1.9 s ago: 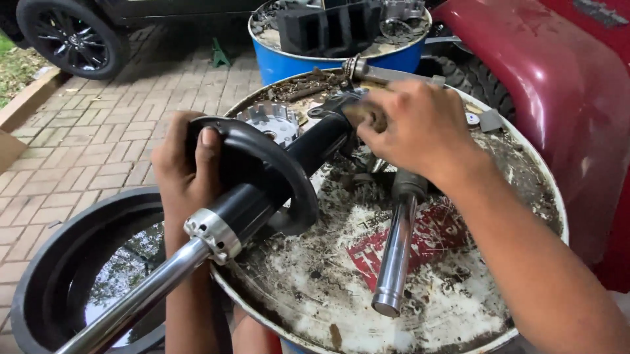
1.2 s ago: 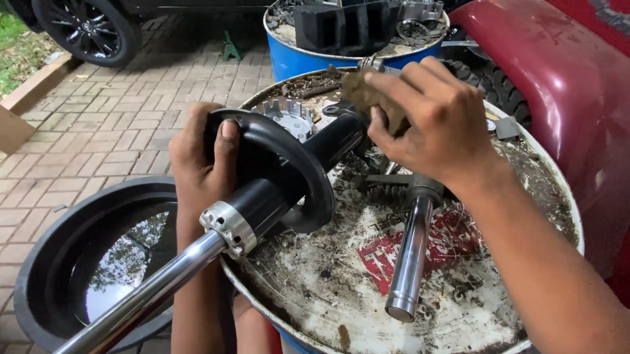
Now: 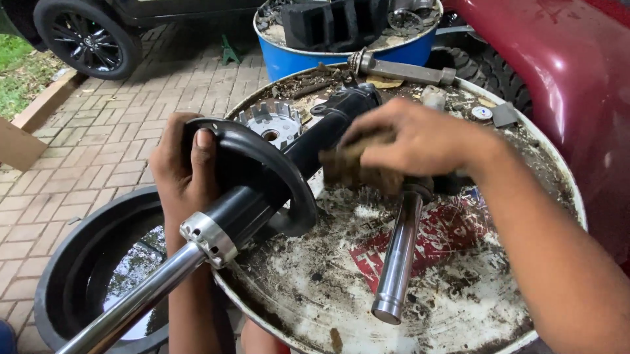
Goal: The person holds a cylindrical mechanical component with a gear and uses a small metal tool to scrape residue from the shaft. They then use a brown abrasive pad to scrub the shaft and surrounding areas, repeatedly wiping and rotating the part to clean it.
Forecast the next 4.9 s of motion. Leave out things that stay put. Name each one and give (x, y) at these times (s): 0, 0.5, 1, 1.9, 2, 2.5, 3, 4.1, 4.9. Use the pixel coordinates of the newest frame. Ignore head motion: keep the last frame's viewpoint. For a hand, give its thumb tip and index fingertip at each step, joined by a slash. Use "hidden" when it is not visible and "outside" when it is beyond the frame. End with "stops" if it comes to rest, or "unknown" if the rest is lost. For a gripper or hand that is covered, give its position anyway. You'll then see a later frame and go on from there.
brown abrasive pad: (356, 165) (322, 160) (350, 111) (355, 114) (384, 117) (390, 107) (384, 97) (358, 120) (365, 129)
right hand: (366, 160)/(341, 157) (330, 176)/(301, 160) (348, 133)/(340, 108) (361, 137)/(348, 110) (381, 130)/(383, 119) (397, 130)/(391, 103) (383, 118)/(379, 76) (360, 142)/(354, 124) (361, 150)/(357, 112)

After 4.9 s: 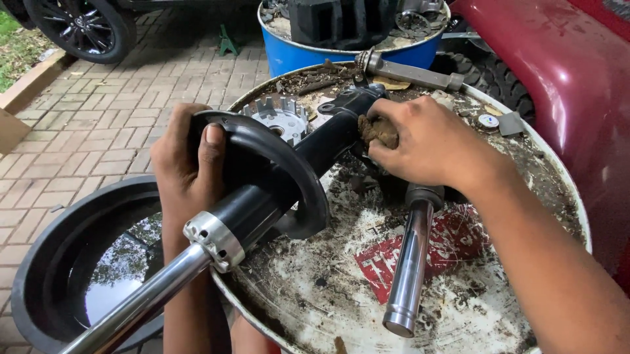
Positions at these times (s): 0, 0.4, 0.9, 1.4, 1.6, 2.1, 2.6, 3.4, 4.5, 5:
brown abrasive pad: (377, 132) (376, 133) (376, 134) (375, 134) (374, 134) (375, 135) (375, 135) (374, 135) (383, 112) (377, 141)
right hand: (372, 153)/(369, 113) (368, 153)/(370, 114) (368, 155)/(370, 116) (368, 157)/(369, 112) (370, 160)/(367, 115) (376, 158)/(374, 138) (374, 158)/(376, 140) (373, 159)/(372, 132) (384, 132)/(386, 108) (373, 152)/(366, 148)

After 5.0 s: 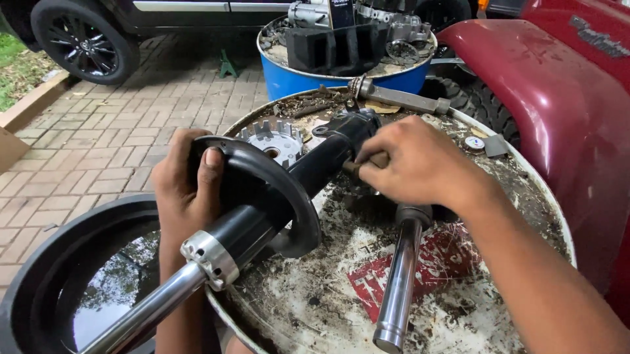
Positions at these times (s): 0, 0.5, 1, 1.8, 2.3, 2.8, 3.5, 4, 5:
brown abrasive pad: (369, 162) (320, 172) (340, 135) (345, 199) (337, 142) (351, 166) (308, 231) stops
right hand: (365, 173)/(359, 169) (319, 191)/(287, 157) (337, 148)/(326, 113) (340, 209)/(319, 211) (336, 150)/(328, 120) (348, 166)/(330, 161) (302, 244)/(274, 212) stops

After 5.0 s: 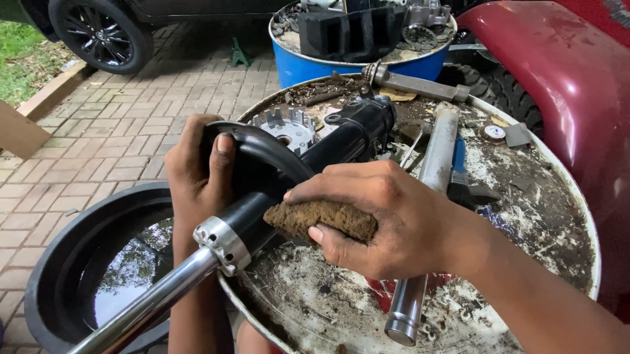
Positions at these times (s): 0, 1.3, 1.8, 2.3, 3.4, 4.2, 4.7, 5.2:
brown abrasive pad: (321, 219) (321, 219) (321, 219) (321, 220) (321, 219) (326, 213) (342, 145) (348, 140)
left hand: (224, 138)/(229, 136) (224, 138)/(229, 134) (223, 138)/(230, 136) (224, 138)/(230, 135) (223, 138)/(229, 135) (309, 114)/(276, 149) (293, 110)/(272, 149) (287, 111)/(256, 150)
right hand: (315, 234)/(285, 200) (314, 235)/(285, 197) (314, 234)/(288, 200) (315, 235)/(287, 201) (314, 234)/(286, 199) (320, 221)/(294, 194) (337, 159)/(329, 142) (339, 155)/(331, 144)

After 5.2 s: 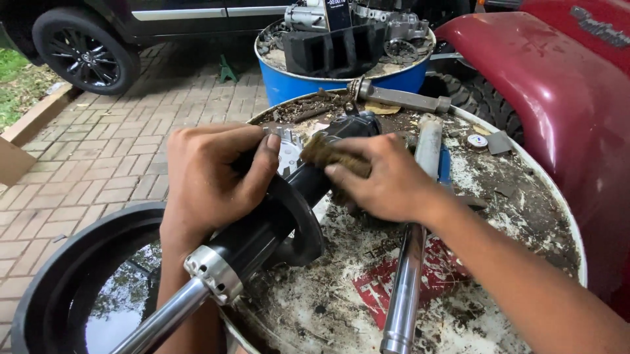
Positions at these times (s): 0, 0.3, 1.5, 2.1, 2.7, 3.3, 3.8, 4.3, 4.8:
brown abrasive pad: (335, 158) (332, 164) (323, 182) (340, 154) (328, 158) (361, 133) (314, 186) (353, 131) (363, 139)
left hand: (272, 137)/(243, 177) (272, 138)/(244, 179) (273, 137)/(234, 179) (271, 136)/(242, 182) (272, 137)/(240, 181) (272, 136)/(232, 181) (266, 131)/(229, 179) (277, 137)/(245, 184) (272, 138)/(245, 184)
right hand: (327, 174)/(319, 162) (328, 171)/(325, 170) (315, 197)/(296, 187) (351, 149)/(343, 114) (321, 181)/(321, 138) (361, 148)/(359, 117) (317, 199)/(301, 178) (353, 142)/(355, 108) (364, 160)/(362, 130)

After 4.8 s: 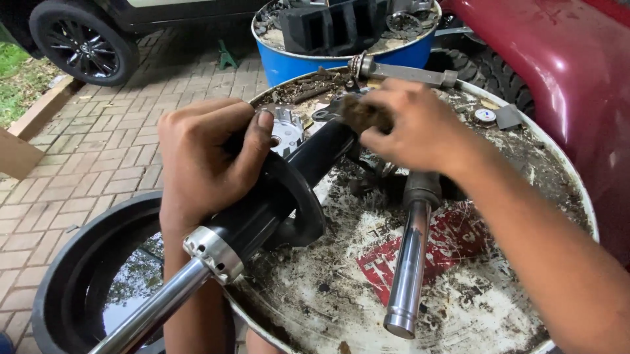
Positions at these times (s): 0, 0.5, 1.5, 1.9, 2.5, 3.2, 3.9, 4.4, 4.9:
brown abrasive pad: (364, 115) (353, 119) (382, 143) (367, 104) (352, 113) (344, 122) (334, 130) (329, 139) (332, 130)
left hand: (266, 112)/(240, 161) (267, 112)/(237, 160) (267, 113)/(237, 159) (266, 113)/(240, 160) (258, 114)/(232, 163) (258, 116)/(229, 162) stops
right hand: (366, 137)/(363, 107) (355, 149)/(349, 112) (391, 155)/(382, 136) (371, 120)/(365, 93) (364, 135)/(346, 103) (347, 147)/(339, 105) (329, 149)/(325, 113) (331, 161)/(317, 124) (327, 156)/(325, 105)

